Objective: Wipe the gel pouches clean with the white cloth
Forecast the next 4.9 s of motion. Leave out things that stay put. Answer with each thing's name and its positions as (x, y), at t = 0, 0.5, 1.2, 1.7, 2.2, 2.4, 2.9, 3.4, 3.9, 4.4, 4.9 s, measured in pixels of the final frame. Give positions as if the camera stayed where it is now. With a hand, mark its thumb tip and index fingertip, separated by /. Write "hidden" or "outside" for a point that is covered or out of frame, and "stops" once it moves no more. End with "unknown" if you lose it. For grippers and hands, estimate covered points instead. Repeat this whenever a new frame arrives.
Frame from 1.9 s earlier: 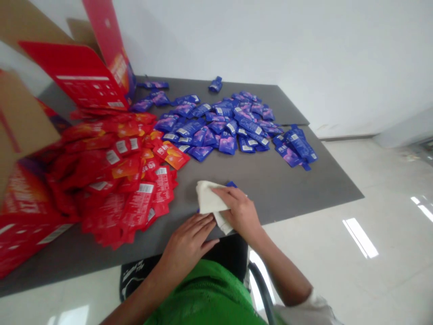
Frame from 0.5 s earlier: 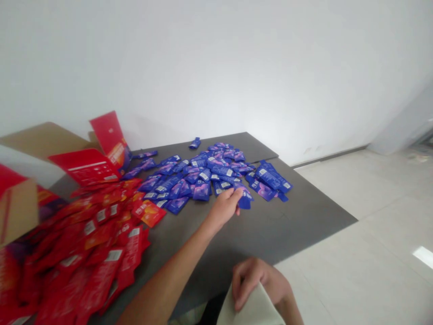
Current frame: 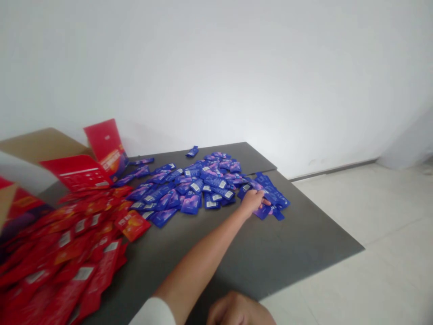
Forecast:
white folded cloth: outside outside outside outside outside outside outside (161, 296) (161, 298) (171, 264) (178, 247)
blue gel pouch: (210, 201) (210, 201) hidden hidden (205, 204) (204, 231) (173, 277) (178, 257) (178, 259) (168, 294) (168, 284)
left hand: (270, 193)/(267, 196) (258, 211)/(254, 220) (220, 208)/(209, 200) (220, 204)/(215, 198) (212, 219)/(209, 215) (191, 239)/(191, 241) (164, 305)/(164, 270) outside/(170, 317) outside/(168, 321) outside/(169, 316) outside/(169, 315)

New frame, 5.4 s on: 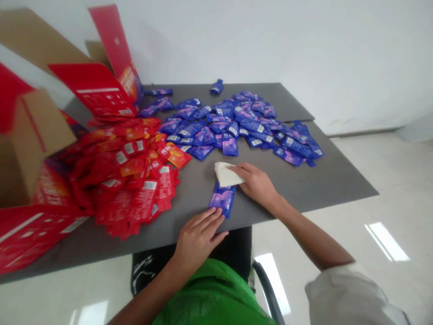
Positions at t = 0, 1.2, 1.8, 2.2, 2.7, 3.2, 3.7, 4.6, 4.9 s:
white folded cloth: (228, 174) (215, 209) (219, 202) (251, 180) (272, 210) (282, 234) (285, 230) (276, 231) (278, 233)
blue gel pouch: (223, 199) (225, 188) (225, 185) (224, 196) (228, 191) (313, 128) (299, 144) stops
left hand: (225, 230)/(226, 217) (225, 231)/(222, 219) (225, 230)/(223, 220) (225, 212)/(224, 204) (231, 193)/(231, 192) (312, 134)/(319, 128) (296, 153)/(300, 148) (238, 150)/(226, 138) (239, 150)/(233, 145)
right hand: (238, 183)/(227, 171) (227, 209)/(213, 198) (229, 203)/(215, 192) (259, 182)/(250, 168) (275, 209)/(263, 202) (284, 231)/(267, 224) (288, 237)/(271, 228) (278, 232)/(266, 228) (278, 231)/(266, 227)

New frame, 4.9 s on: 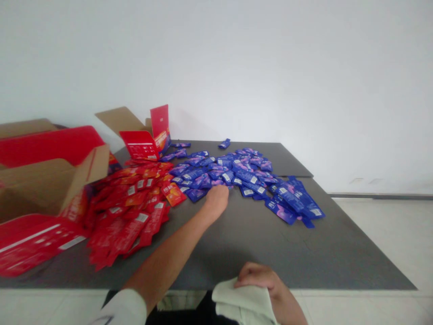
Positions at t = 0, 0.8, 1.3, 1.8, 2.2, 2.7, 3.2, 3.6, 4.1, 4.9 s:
white folded cloth: (244, 302) (247, 284) (211, 241) (190, 243) (200, 228) (194, 236) (190, 242) (201, 228) (201, 228) (183, 266)
blue gel pouch: (224, 189) (196, 249) (191, 254) (194, 268) (193, 256) (191, 263) (193, 269) (192, 257) (193, 256) (201, 238)
left hand: (230, 197)/(225, 191) (191, 252)/(190, 225) (179, 295)/(189, 280) (180, 290)/(189, 284) (181, 288)/(190, 279) (181, 290)/(189, 281) (180, 289)/(187, 283) (181, 289)/(189, 279) (181, 287)/(188, 279) (179, 289)/(183, 288)
right hand: (243, 299)/(232, 291) (247, 284)/(238, 276) (218, 246)/(211, 230) (204, 248)/(192, 231) (213, 237)/(200, 219) (210, 240)/(196, 223) (206, 245)/(193, 229) (215, 235)/(202, 219) (213, 234)/(201, 219) (197, 265)/(183, 252)

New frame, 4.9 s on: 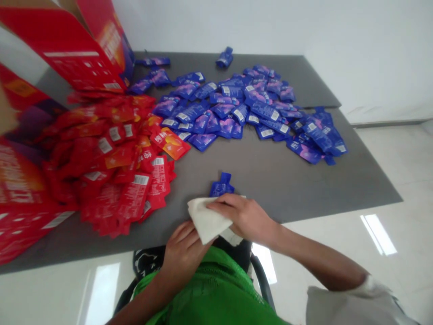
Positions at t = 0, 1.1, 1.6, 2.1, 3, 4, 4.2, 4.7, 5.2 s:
white folded cloth: (211, 219) (271, 238) (289, 241) (294, 242) (282, 246) (291, 252) (278, 221) (219, 211) (210, 220)
blue gel pouch: (222, 190) (242, 181) (356, 123) (324, 129) stops
blue gel pouch: hidden hidden hidden hidden (224, 127) (223, 188) (224, 200) (222, 181) (221, 185)
left hand: (213, 238)/(215, 234) (241, 183)/(236, 190) (357, 127)/(365, 121) (312, 144)/(313, 142) (238, 137)/(227, 125) (216, 187)/(216, 181) (216, 207)/(215, 185) (221, 236)/(223, 223) (220, 235)/(219, 228)
right hand: (225, 216)/(207, 207) (279, 236)/(258, 226) (301, 268)/(257, 247) (306, 268)/(260, 251) (285, 260)/(266, 248) (291, 248)/(271, 239) (277, 220)/(268, 219) (232, 208)/(216, 201) (224, 210)/(209, 203)

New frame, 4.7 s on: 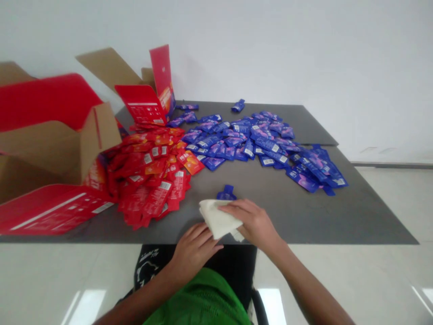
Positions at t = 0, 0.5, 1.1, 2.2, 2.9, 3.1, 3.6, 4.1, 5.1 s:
white folded cloth: (221, 218) (213, 227) (222, 206) (230, 184) (215, 217) (219, 206) (215, 224) (212, 232) (267, 208)
blue gel pouch: (226, 196) (225, 200) (221, 218) (223, 208) (225, 195) (222, 221) (225, 199) (224, 202) (224, 209)
left hand: (221, 245)/(223, 234) (220, 245)/(220, 239) (221, 244)/(223, 235) (221, 242)/(224, 233) (221, 241)/(220, 238) (221, 241)/(224, 234) (221, 242)/(220, 240) (219, 241)/(217, 243) (231, 201)/(226, 182)
right hand: (232, 218)/(220, 209) (225, 221)/(213, 212) (232, 206)/(220, 196) (238, 187)/(229, 178) (230, 215)/(215, 204) (228, 206)/(216, 197) (227, 223)/(213, 214) (228, 226)/(213, 217) (274, 209)/(265, 199)

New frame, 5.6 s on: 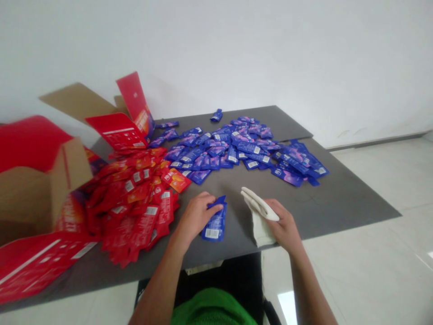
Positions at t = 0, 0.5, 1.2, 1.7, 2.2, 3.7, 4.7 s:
white folded cloth: (260, 213) (259, 212) (210, 203) (207, 208) (209, 217) (255, 220) (269, 249)
blue gel pouch: (215, 220) (213, 223) (212, 225) (214, 230) (214, 235) (215, 213) (299, 156)
left hand: (222, 205)/(217, 212) (206, 249)/(218, 234) (221, 261)/(227, 254) (221, 260)/(227, 254) (221, 259)/(227, 253) (215, 215)/(214, 208) (293, 162)/(304, 159)
right hand: (264, 212)/(255, 203) (261, 211)/(254, 202) (220, 204)/(207, 197) (218, 207)/(203, 201) (220, 214)/(203, 210) (259, 216)/(253, 211) (267, 258)/(252, 248)

